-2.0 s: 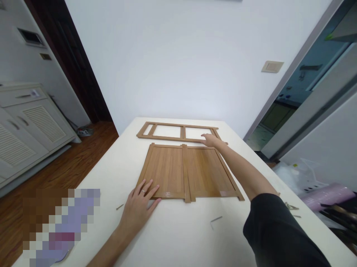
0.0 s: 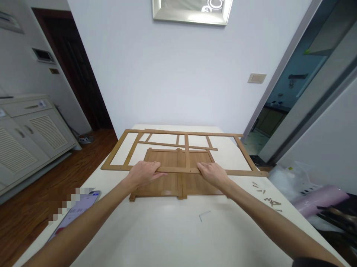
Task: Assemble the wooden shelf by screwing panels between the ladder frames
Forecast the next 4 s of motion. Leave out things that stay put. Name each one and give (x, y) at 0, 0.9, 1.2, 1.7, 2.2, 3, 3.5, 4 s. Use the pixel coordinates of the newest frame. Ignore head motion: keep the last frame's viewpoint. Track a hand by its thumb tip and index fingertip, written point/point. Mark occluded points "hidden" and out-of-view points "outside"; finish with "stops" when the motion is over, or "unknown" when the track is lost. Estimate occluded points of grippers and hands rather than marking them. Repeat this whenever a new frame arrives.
wooden ladder frame: (186, 151) outside outside outside (190, 251) (189, 248) (189, 241) (190, 250)
wooden shelf panel: (202, 178) (202, 178) (202, 178) (202, 178) (202, 178) (199, 171) stops
left hand: (165, 173)/(154, 171) outside outside outside outside outside outside outside
right hand: (199, 174)/(200, 170) outside outside outside outside (221, 187)/(224, 183) (202, 197)/(202, 191) (214, 180)/(218, 176)

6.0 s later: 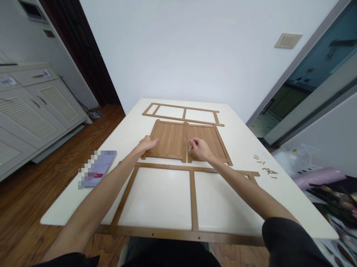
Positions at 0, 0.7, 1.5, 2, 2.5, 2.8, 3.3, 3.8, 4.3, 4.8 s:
wooden shelf panel: (167, 140) (166, 140) (138, 133) (139, 132) (136, 133) stops
wooden shelf panel: (208, 143) (208, 143) (208, 143) (208, 143) (208, 143) (208, 143) (206, 144) (214, 146) (215, 144) (235, 134)
metal hex key: (190, 148) (183, 146) (153, 137) (163, 134) hidden hidden hidden hidden hidden hidden
left hand: (156, 138)/(152, 137) (151, 135)/(150, 136) (124, 127)/(123, 129) (130, 129)/(126, 127) (180, 171)/(181, 163) (189, 241)/(196, 209) (183, 233)/(196, 214) (189, 234)/(195, 214) (188, 235)/(196, 214) (179, 231)/(198, 223)
right hand: (186, 145)/(188, 142) (181, 139)/(182, 139) (151, 130)/(154, 131) (159, 128)/(161, 129) (226, 163)/(227, 166) (228, 160)/(232, 159) (223, 155)/(227, 155) (229, 159)/(233, 156) (231, 153)/(235, 153) (250, 129)/(255, 137)

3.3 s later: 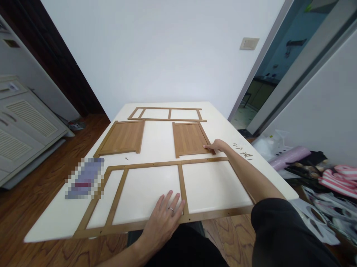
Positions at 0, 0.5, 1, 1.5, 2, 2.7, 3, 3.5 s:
wooden ladder frame: (182, 188) (182, 188) (182, 188) (184, 191) (175, 169) (177, 165) (182, 165) (176, 165)
wooden shelf panel: (191, 139) (198, 140) (199, 138) (211, 125) (230, 116) (211, 132) stops
left hand: (176, 221)/(186, 201) (181, 220)/(185, 201) (181, 221)/(185, 201) (169, 216)/(185, 205) (170, 164)/(168, 163) (193, 154)/(188, 148) (202, 149)/(194, 148) (204, 150)/(199, 145)
right hand: (207, 147)/(211, 147) (212, 149)/(216, 146) (213, 144)/(217, 143) (222, 119)/(227, 126) (244, 111)/(249, 120) (214, 124)/(222, 133) (212, 126)/(220, 132) (220, 124)/(223, 131)

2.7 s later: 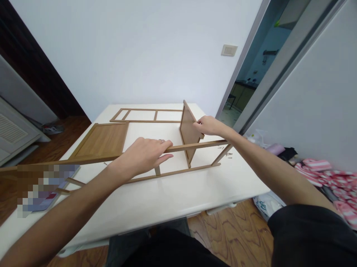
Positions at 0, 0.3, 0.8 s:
left hand: (170, 154)/(166, 149) (179, 149)/(172, 149) (181, 150)/(177, 145)

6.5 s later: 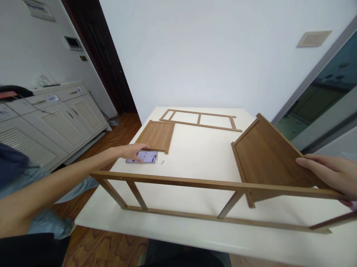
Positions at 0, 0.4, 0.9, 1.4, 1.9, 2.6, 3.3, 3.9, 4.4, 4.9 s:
wooden ladder frame: (230, 203) (199, 186) (177, 183) (178, 184) (179, 188) (173, 194) (174, 197) (170, 189) (172, 201) (170, 196)
wooden shelf panel: (269, 159) (247, 154) (234, 154) (247, 159) (242, 155) (264, 164) (272, 167) (262, 167) (274, 170) (281, 167)
left hand: (144, 161)/(149, 148) (164, 154)/(162, 150) (190, 159)/(191, 162) (221, 178)/(205, 169) (260, 188)/(248, 163) (248, 192)/(249, 185) (254, 198)/(252, 194) (255, 198)/(262, 187) (268, 203)/(264, 185) (319, 215)/(312, 164)
right hand: (296, 161)/(297, 166) (265, 151)/(266, 165) (239, 148)/(248, 152) (261, 153)/(259, 168) (243, 154)/(248, 164) (272, 159)/(274, 168) (284, 165)/(290, 180) (278, 159)/(281, 171) (286, 167)/(285, 180) (290, 172)/(293, 188)

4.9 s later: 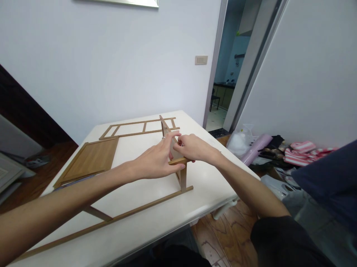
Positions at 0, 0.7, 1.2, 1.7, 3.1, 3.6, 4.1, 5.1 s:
wooden ladder frame: (95, 211) (98, 211) (91, 214) (98, 207) (146, 186) (148, 189) (150, 190) (146, 188)
wooden shelf panel: (172, 145) (173, 145) (173, 150) (171, 150) (136, 146) stops
left hand: (185, 165)/(181, 137) (186, 165)/(184, 141) (177, 171)/(173, 136) (91, 193)/(90, 193) (144, 179)/(148, 146) (138, 166)/(149, 159) (140, 166)/(149, 155) (111, 176)/(111, 171)
right hand: (176, 146)/(181, 155) (180, 145)/(182, 152) (177, 149)/(185, 155) (178, 145)/(186, 151) (141, 153)/(150, 160) (140, 159)/(148, 168) (144, 158)/(148, 165) (147, 157)/(153, 162)

